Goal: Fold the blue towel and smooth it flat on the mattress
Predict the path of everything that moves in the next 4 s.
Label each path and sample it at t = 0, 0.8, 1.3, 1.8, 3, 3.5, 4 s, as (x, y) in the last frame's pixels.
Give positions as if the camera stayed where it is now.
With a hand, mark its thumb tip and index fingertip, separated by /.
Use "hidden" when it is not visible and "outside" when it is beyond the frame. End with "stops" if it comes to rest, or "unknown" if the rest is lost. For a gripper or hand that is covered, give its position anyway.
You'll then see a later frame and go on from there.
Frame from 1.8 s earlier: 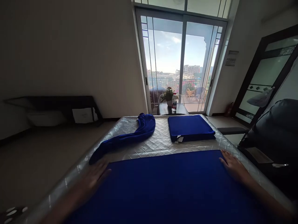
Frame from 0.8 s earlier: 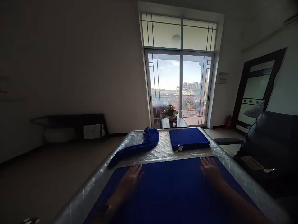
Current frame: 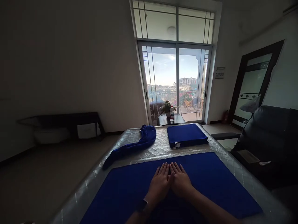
left hand: (174, 175)/(170, 166) (107, 194)/(105, 178) unknown
right hand: (168, 178)/(168, 165) (213, 169)/(213, 159) (213, 168)/(213, 159) (196, 179)/(192, 168) (214, 191)/(212, 176) (228, 189)/(225, 174) (198, 184)/(196, 170)

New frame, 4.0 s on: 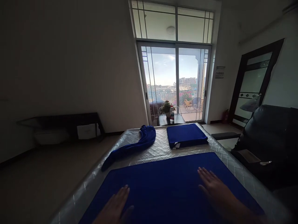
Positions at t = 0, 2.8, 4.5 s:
left hand: (130, 205)/(134, 187) (172, 168)/(170, 161) (126, 171)/(125, 163)
right hand: (198, 185)/(196, 171) (169, 171)/(168, 160) (208, 160)/(206, 152)

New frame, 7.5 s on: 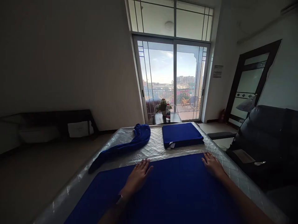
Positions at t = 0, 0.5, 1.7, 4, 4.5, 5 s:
right hand: (203, 159)/(204, 153) (204, 159)/(204, 153) (159, 165)/(156, 158) unknown

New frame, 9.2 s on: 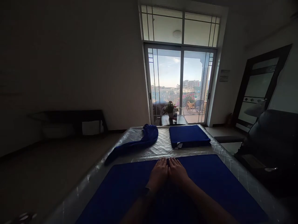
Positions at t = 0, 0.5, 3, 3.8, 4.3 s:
right hand: (169, 167)/(169, 159) (169, 167)/(170, 159) (215, 160)/(215, 154) stops

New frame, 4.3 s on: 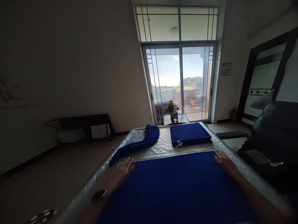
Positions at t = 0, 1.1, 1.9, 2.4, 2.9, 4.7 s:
left hand: (134, 167)/(133, 160) (126, 170)/(124, 163) (126, 171)/(124, 163) (126, 170)/(124, 163) (126, 170)/(124, 163) (154, 184)/(155, 169)
right hand: (216, 157)/(215, 151) (216, 157)/(215, 152) (164, 168)/(167, 158) (201, 159)/(203, 153) (217, 156)/(215, 151) (197, 176)/(197, 164)

